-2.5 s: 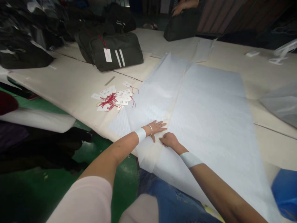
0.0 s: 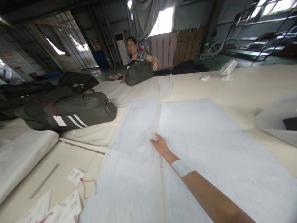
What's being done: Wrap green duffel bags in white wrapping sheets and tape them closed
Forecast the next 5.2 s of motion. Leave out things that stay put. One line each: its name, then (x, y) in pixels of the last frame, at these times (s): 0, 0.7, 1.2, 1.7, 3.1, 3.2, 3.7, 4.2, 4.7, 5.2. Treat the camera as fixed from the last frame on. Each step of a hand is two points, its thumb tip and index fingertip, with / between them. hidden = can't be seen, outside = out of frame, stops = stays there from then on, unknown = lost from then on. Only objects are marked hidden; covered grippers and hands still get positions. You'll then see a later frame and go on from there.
white wrapping sheet: (179, 158) (180, 147) (181, 144) (179, 145) (181, 145) (182, 144) (181, 143) (193, 219) stops
right hand: (151, 139)/(151, 135) (150, 143)/(147, 141) (148, 145)/(145, 144) unknown

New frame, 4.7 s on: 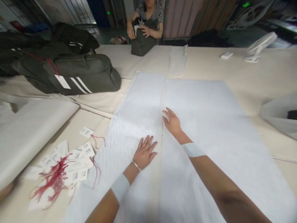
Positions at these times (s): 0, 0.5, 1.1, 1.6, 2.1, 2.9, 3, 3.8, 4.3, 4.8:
piece of clear tape: hidden hidden hidden hidden hidden outside outside (180, 171) (159, 141) (158, 145)
left hand: (155, 153)/(157, 143) (157, 169)/(160, 156) (158, 168)/(160, 155) (159, 170)/(159, 155) (158, 169)/(158, 154) (157, 167)/(160, 153) (158, 169)/(159, 155) (159, 170)/(158, 154) (159, 171)/(158, 155) (157, 168)/(157, 153)
right hand: (163, 118)/(161, 112) (157, 125)/(157, 117) (164, 146)/(162, 136) outside outside unknown

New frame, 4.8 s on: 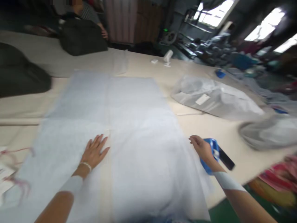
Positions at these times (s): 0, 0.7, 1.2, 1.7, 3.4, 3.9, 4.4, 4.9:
piece of clear tape: hidden hidden hidden (222, 169) hidden (102, 104) (108, 91) (104, 93)
right hand: (192, 140)/(191, 138) (231, 169)/(228, 169) (224, 164)/(222, 169) (221, 163)/(221, 166) unknown

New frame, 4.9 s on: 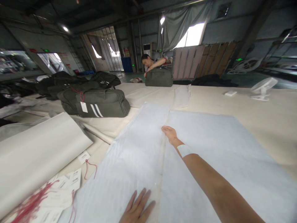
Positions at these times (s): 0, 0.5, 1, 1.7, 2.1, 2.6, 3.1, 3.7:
piece of clear tape: (162, 129) (158, 129) (153, 130) (163, 130) (168, 128) (166, 133) (170, 131) hidden
left hand: outside/(155, 202) outside/(156, 202) outside/(156, 202) outside/(157, 203) outside/(157, 203) outside/(156, 203) outside/(156, 204) outside/(156, 211)
right hand: (162, 128)/(162, 128) (160, 132)/(157, 129) (157, 133)/(152, 131) (164, 132)/(162, 130) (168, 128)/(167, 129) (168, 132)/(169, 132) (171, 129)/(176, 132) (154, 204)/(151, 185)

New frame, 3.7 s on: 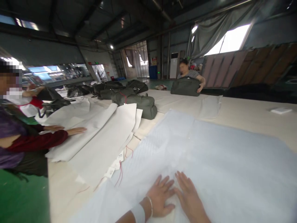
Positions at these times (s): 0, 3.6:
right hand: (176, 188)/(176, 173) outside/(151, 205)

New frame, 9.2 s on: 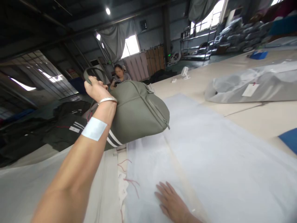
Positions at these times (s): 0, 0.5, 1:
green duffel bag with white stripes: (128, 115) (191, 127) (203, 146)
left hand: (87, 76)/(94, 80) (172, 94)/(174, 97) (223, 134)/(219, 131)
right hand: (163, 207)/(154, 194) (162, 209)/(156, 194) (164, 207)/(157, 201)

